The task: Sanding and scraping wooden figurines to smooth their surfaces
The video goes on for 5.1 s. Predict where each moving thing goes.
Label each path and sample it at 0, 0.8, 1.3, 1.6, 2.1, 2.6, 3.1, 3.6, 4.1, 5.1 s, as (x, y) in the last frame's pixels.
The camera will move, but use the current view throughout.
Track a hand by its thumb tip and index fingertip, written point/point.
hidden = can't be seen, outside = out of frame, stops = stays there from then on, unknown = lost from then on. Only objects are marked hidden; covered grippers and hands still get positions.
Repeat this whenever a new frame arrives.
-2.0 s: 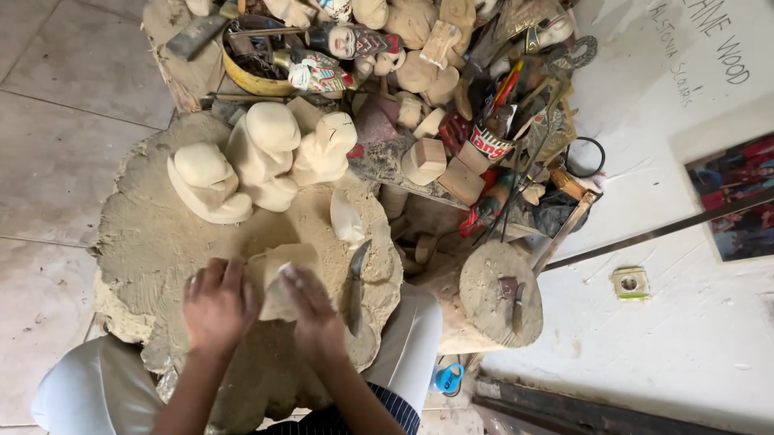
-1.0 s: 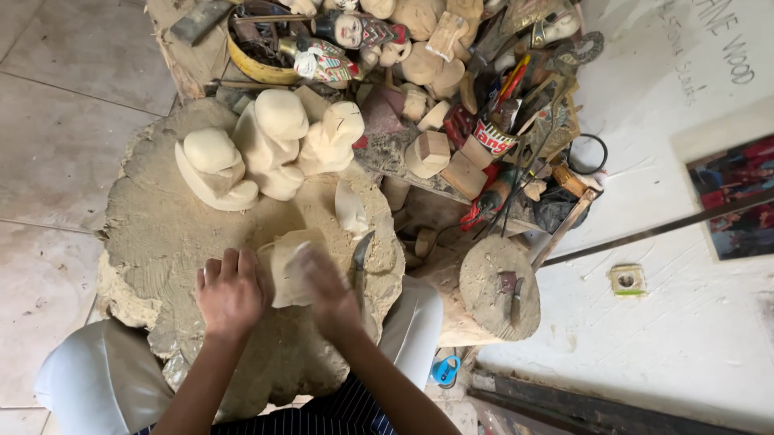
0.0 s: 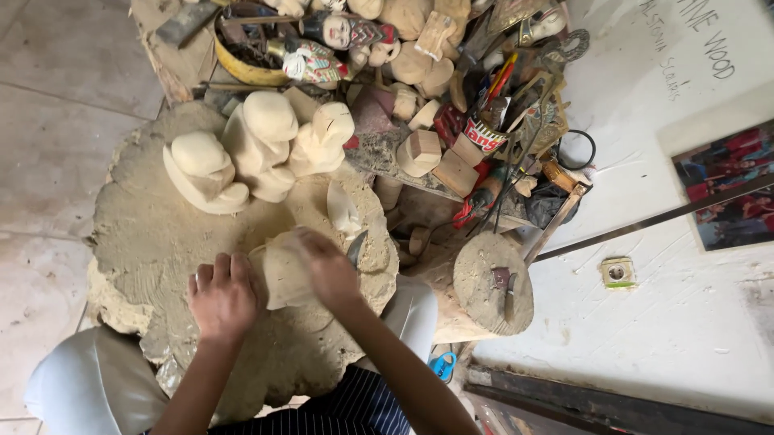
folded piece of sandpaper: (294, 242) (291, 249) (270, 253) (273, 242) (272, 249) (268, 249) (295, 240) (276, 244) (288, 260) (308, 278)
right hand: (310, 254)/(295, 237) (301, 260)/(284, 259) (310, 238)/(295, 221) (280, 256)/(270, 242) (288, 264)/(270, 254) (291, 266)/(267, 252) (296, 254)/(281, 236) (298, 265)/(275, 249) (301, 277)/(283, 263) (301, 295)/(291, 284)

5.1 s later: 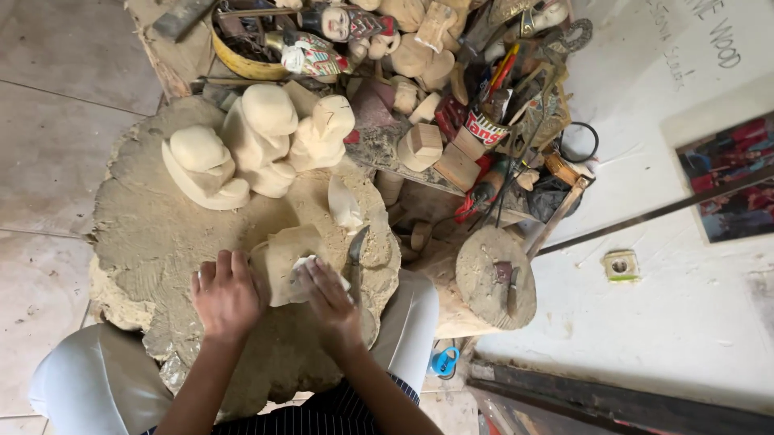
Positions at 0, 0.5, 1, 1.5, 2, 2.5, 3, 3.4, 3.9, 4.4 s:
folded piece of sandpaper: (312, 272) (300, 279) (292, 250) (284, 265) (302, 222) (272, 250) (298, 248) (308, 259) (305, 298) (324, 232)
right hand: (305, 289)/(296, 278) (300, 289)/(288, 283) (305, 271)/(288, 256) (304, 279)/(283, 261) (300, 241)/(287, 230) (307, 255)/(280, 238) (309, 258)/(290, 263) (323, 275)/(303, 265) (312, 291)/(294, 283) (294, 274)/(284, 250)

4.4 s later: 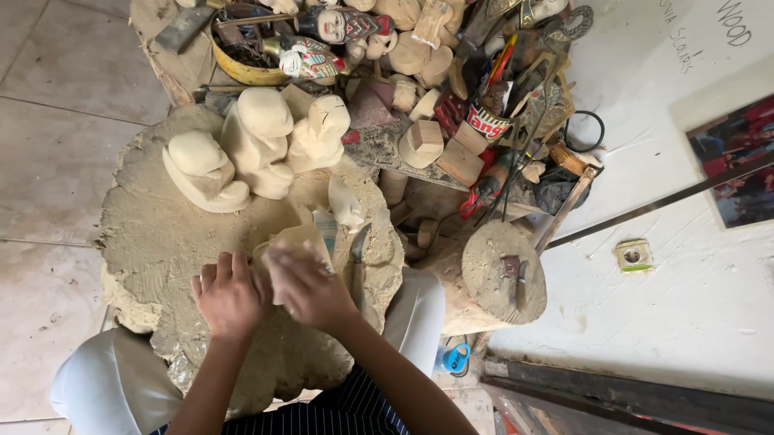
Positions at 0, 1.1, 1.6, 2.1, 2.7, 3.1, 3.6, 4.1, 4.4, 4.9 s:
left hand: (249, 266)/(244, 260) (231, 261)/(234, 259) (239, 250)/(248, 217) (267, 262)/(258, 241) (263, 255)/(254, 233) (260, 262)/(253, 231) (270, 267)/(266, 230) (271, 270)/(261, 235) (264, 268)/(256, 240) (262, 241)/(258, 220)
right hand: (293, 274)/(282, 250) (281, 295)/(266, 243) (308, 260)/(300, 251) (288, 260)/(289, 243) (300, 261)/(299, 242) (297, 262)/(296, 232) (289, 233)/(291, 198) (272, 240)/(263, 209) (288, 227)/(295, 211) (290, 233)/(297, 202)

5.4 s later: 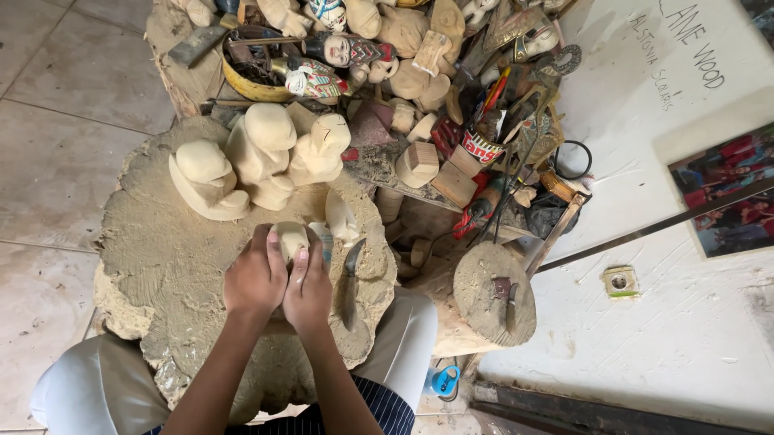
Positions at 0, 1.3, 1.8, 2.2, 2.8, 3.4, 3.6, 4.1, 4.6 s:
pale carved wooden figurine: (284, 266) (276, 271) (279, 273) (276, 271) (281, 275) (280, 275) (279, 277) (277, 271) (265, 262)
left hand: (273, 237)/(275, 231) (255, 235)/(254, 235) (247, 252)/(255, 243) (241, 269)/(247, 255) (244, 276)/(253, 252) (236, 277)/(243, 265) (249, 285)/(247, 267) (251, 287)/(243, 268) (253, 287)/(227, 256)
right hand: (307, 254)/(307, 230) (289, 249)/(299, 227) (299, 264)/(299, 246) (310, 264)/(301, 252) (315, 268)/(307, 266) (305, 291)/(308, 273) (307, 293)/(308, 275) (309, 285)/(309, 270) (300, 274)/(301, 253)

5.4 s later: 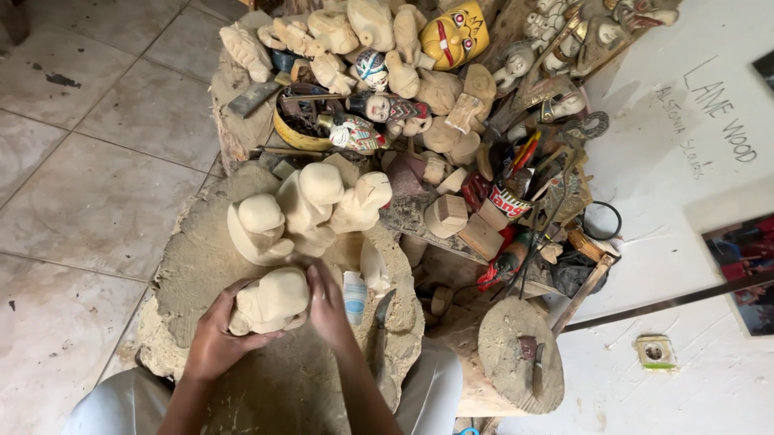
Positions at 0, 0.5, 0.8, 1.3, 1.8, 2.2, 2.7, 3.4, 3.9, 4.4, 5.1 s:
pale carved wooden figurine: (269, 304) (269, 306) (272, 302) (266, 300) (225, 290) (234, 292) (214, 294) (239, 237) (241, 246) stops
pale carved wooden figurine: (259, 230) (259, 230) (259, 230) (259, 230) (259, 230) (259, 230) (284, 192) (368, 323) (342, 334) (352, 350) (324, 342)
pale carved wooden figurine: (310, 205) (310, 205) (310, 203) (328, 218) (323, 228) stops
left hand: (278, 338)/(250, 282) (282, 337)/(253, 279) (282, 336)/(255, 278) (274, 330)/(241, 279) (253, 316)/(189, 284) (257, 314)/(197, 286) (243, 315)/(171, 292) (263, 263)/(208, 236) (323, 344)/(314, 298) (357, 405)/(344, 330) (278, 316)/(303, 301)
right hand: (314, 271)/(297, 260) (297, 184)/(312, 142) (308, 208)/(318, 168) (334, 222)/(345, 177) (319, 232)/(317, 187) (291, 237)/(264, 182) (309, 200)/(313, 148) (418, 276)/(401, 264) (387, 311)/(376, 312) (389, 320)/(385, 317) (348, 342)/(356, 303)

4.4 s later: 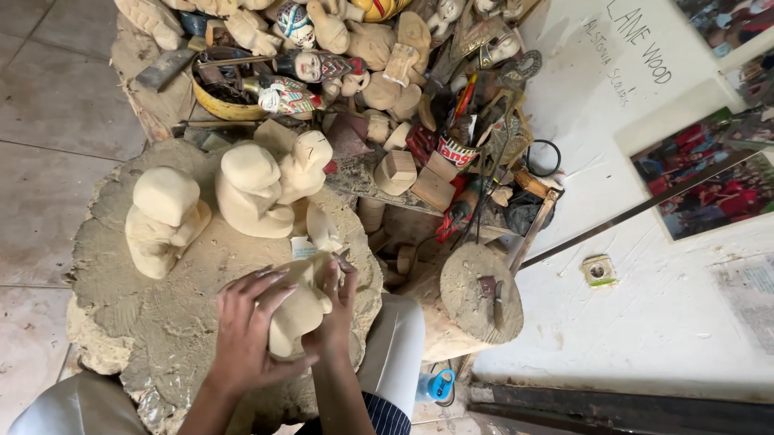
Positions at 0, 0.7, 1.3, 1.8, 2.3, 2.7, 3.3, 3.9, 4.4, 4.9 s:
pale carved wooden figurine: (300, 304) (266, 299) (256, 279) (241, 285) (226, 288) (233, 292) (224, 293) (227, 291) stops
folded piece of sandpaper: (304, 248) (304, 248) (304, 248) (304, 248) (304, 256) (297, 249) (297, 242) (257, 300) (280, 273) (273, 265)
left hand: (309, 353)/(285, 284) (207, 278)/(238, 262) (280, 287)/(258, 251) (189, 268)/(230, 255) (184, 276)/(212, 261) (225, 283)/(210, 268) (213, 282)/(148, 271) (220, 291)/(216, 261) (246, 281)/(226, 254) (248, 279)/(237, 256)
right hand: (333, 269)/(330, 268) (286, 292)/(294, 255) (316, 281)/(287, 252) (276, 326)/(263, 284) (312, 267)/(319, 247) (302, 261)/(312, 233) (303, 256)/(305, 252) (270, 330)/(257, 298) (288, 282)/(282, 261) (282, 276)/(268, 250)

